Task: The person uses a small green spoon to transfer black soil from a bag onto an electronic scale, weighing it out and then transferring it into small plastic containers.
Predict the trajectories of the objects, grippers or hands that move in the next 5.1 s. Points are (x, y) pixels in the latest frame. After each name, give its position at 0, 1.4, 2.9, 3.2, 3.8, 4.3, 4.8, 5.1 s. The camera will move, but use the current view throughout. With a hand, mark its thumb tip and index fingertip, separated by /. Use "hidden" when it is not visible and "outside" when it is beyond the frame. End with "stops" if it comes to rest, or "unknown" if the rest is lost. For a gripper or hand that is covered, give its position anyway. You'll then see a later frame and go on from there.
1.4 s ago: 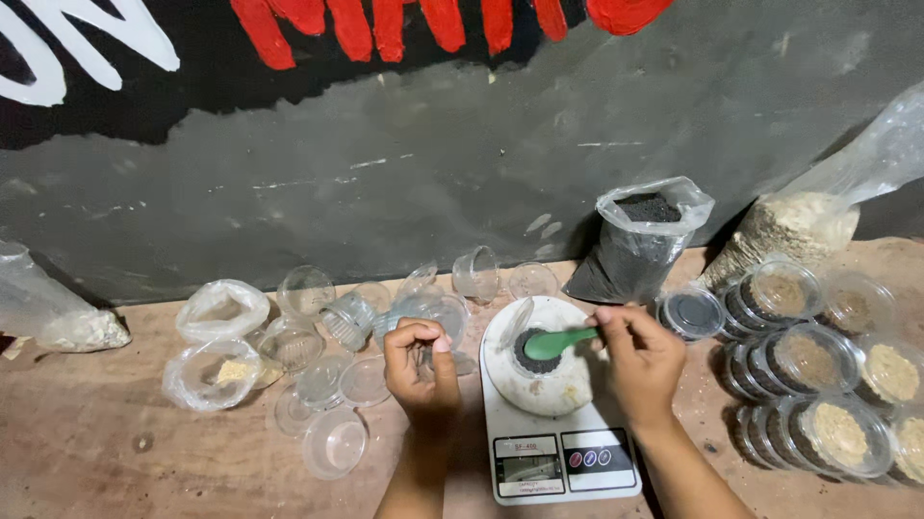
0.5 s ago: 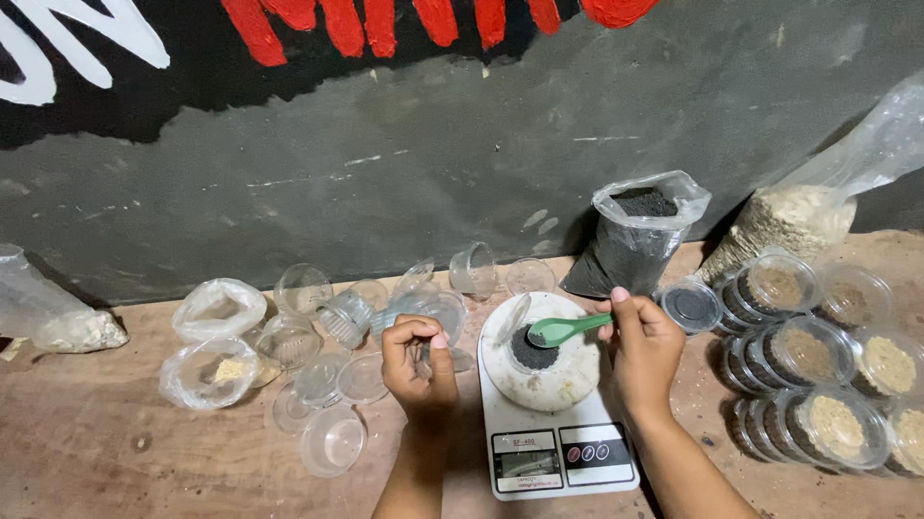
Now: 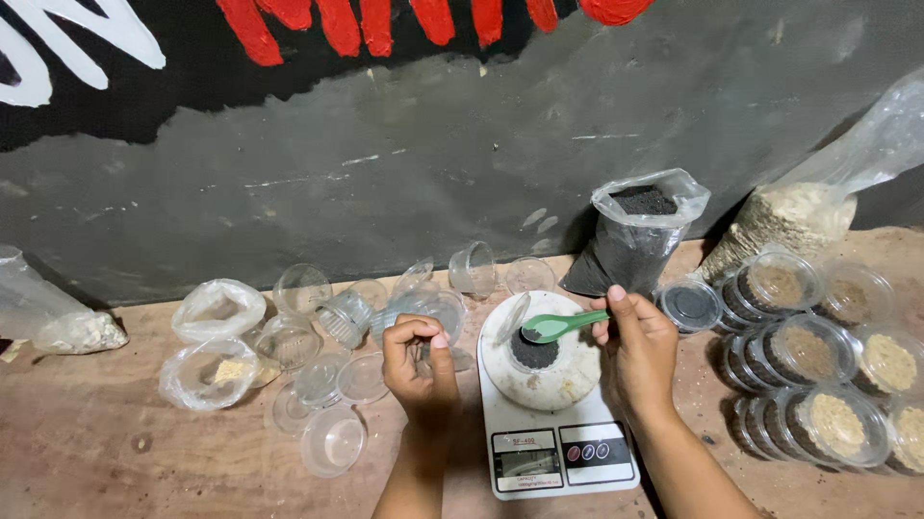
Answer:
small green spoon: (560, 324) (561, 327) (610, 280) (614, 280) (554, 338) (551, 338) (555, 350) (556, 345)
right hand: (615, 289)/(599, 305) (594, 335)/(587, 336) (667, 255)/(667, 280) (669, 254)/(666, 270) (581, 317)/(586, 327) (581, 330)/(576, 322) (589, 346)/(577, 339) (593, 329)/(579, 326)

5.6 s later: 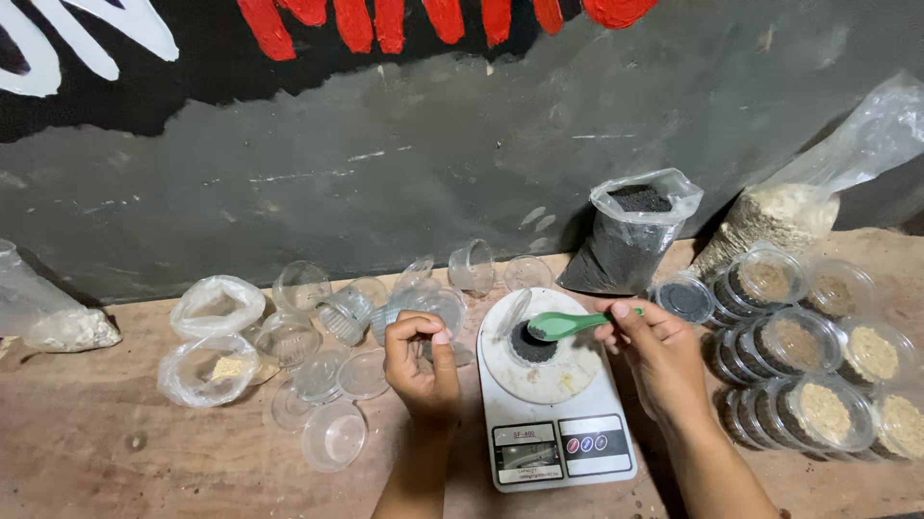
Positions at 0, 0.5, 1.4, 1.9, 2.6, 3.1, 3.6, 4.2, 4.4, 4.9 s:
small green spoon: (570, 323) (579, 322) (678, 194) (661, 203) stops
small clear cup with hinged lid: (534, 343) (534, 343) (534, 343) (534, 343) (532, 337) (553, 337) (545, 341) (518, 327) stops
left hand: (435, 332)/(439, 331) (435, 332)/(439, 330) (435, 334)/(437, 333) (460, 343)/(462, 338) (514, 358)/(508, 344) (536, 346)/(517, 310) (539, 337)/(546, 317) (507, 324)/(509, 303) stops
right hand: (617, 307)/(598, 304) (628, 307)/(613, 303) (724, 182)/(719, 180) (664, 198)/(716, 158) (539, 327)/(548, 299) (559, 314)/(555, 323) (569, 307)/(556, 300) (529, 335)/(522, 310) stops

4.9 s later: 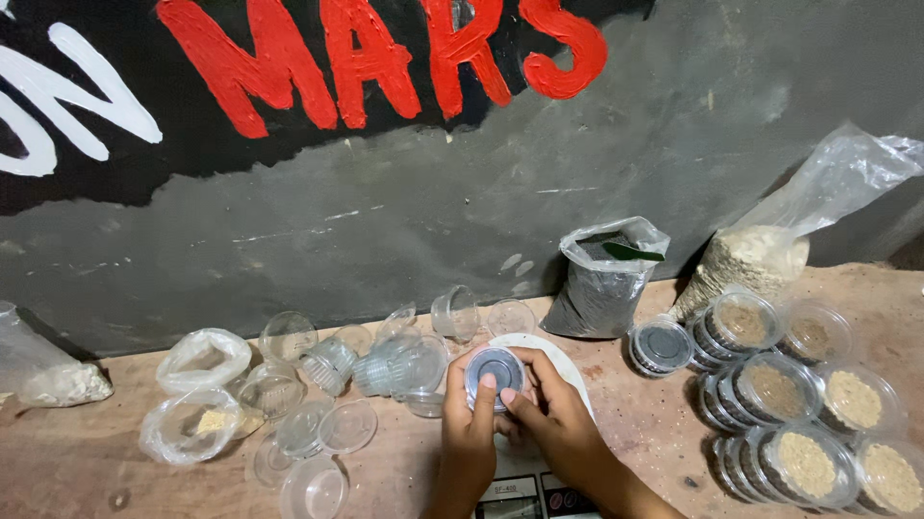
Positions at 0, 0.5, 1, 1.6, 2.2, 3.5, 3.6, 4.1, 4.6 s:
small clear cup with hinged lid: (495, 378) (497, 388) (506, 395) (511, 402) (532, 395) (666, 338) stops
left hand: (485, 376)/(489, 350) (478, 374)/(497, 358) (487, 378)/(509, 367) (505, 387)/(510, 364) (511, 397)/(494, 355) (483, 390)/(491, 365) (483, 392)/(493, 365) (485, 389)/(496, 373) (466, 393)/(477, 382)
right hand: (506, 389)/(495, 359) (515, 376)/(499, 367) (516, 372)/(512, 370) (517, 375)/(518, 380) (534, 375)/(520, 366) (649, 366)/(711, 330) (642, 366)/(709, 328) (619, 399)/(688, 350) (606, 399)/(661, 345)

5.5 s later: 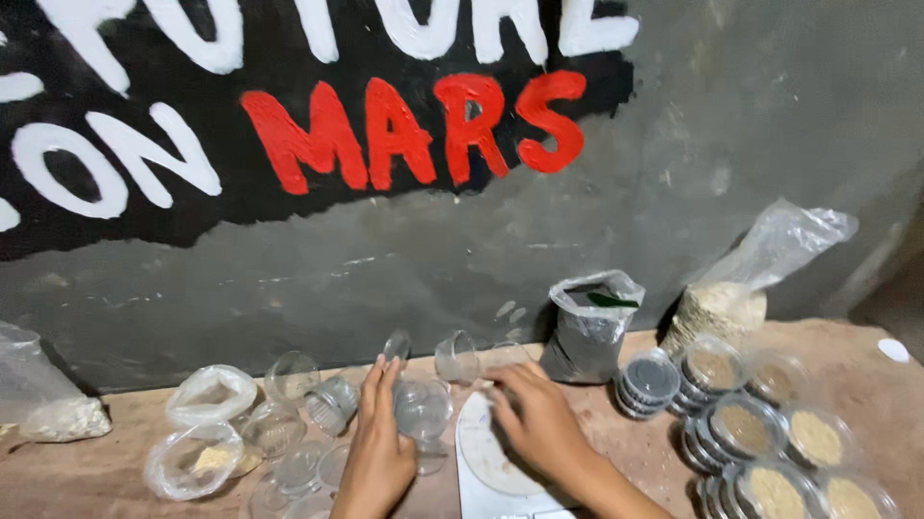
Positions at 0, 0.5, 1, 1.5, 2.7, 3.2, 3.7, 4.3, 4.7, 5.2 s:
small clear cup with hinged lid: hidden hidden hidden hidden (422, 381) (523, 436) (486, 420) (484, 436) stops
stack of nested clear cups: (416, 404) (410, 395) (414, 397) (415, 394) (391, 373) (405, 386) (385, 395) stops
left hand: (400, 443)/(400, 362) (409, 428)/(385, 360) (411, 430)/(393, 368) (437, 420)/(387, 363) (408, 405)/(369, 373) (407, 410)/(385, 372) (517, 466)/(492, 385) (501, 444)/(466, 391) (498, 441)/(470, 380) (494, 443)/(476, 381)
right hand: (491, 392)/(483, 377) (432, 405)/(441, 382) (446, 396)/(433, 385) (435, 379)/(437, 374) (450, 376)/(449, 377) (520, 421)/(544, 433) (518, 380)/(517, 386) (645, 303)/(693, 278) (593, 295)/(593, 279) (595, 273)/(602, 278)

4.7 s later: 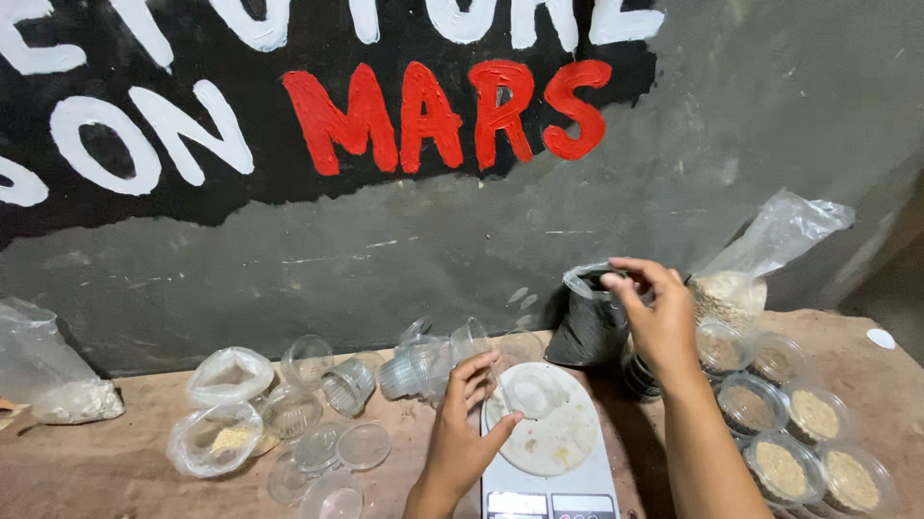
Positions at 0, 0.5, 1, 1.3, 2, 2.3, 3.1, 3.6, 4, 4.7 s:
left hand: (519, 415)/(492, 358) (516, 417)/(498, 358) (511, 408)/(483, 358) (505, 407)/(474, 362) stops
right hand: (608, 278)/(608, 263) (613, 257)/(618, 262) (614, 277)/(644, 243) (598, 397)/(612, 381) (604, 277)/(624, 256) (626, 271)/(622, 270) (643, 278)/(624, 277) (647, 272)/(632, 270) (643, 275)/(626, 277) (658, 269)/(641, 265)

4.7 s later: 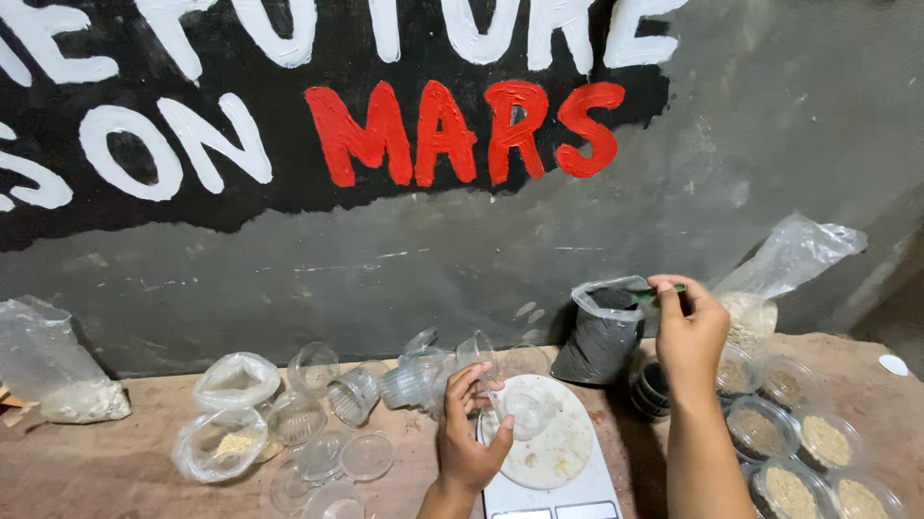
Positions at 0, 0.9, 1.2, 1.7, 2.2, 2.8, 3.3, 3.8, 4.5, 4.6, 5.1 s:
small green spoon: (645, 294) (644, 304) (641, 309) (637, 303) (645, 299) (642, 315) (567, 384) (565, 395) (575, 402) (581, 424) (555, 437)
small clear cup with hinged lid: (523, 414) (523, 414) (523, 414) (523, 414) (523, 414) (526, 409) (534, 408) (537, 406) (532, 401) stops
right hand: (666, 286)/(650, 281) (656, 295)/(641, 292) (657, 304)/(639, 296) (667, 300)/(656, 292) (680, 294)/(674, 289) (672, 314)/(663, 304) (600, 378)/(590, 369) (594, 388)/(585, 380) (611, 424)/(597, 415) (618, 451)/(603, 441) (585, 479)/(567, 461)

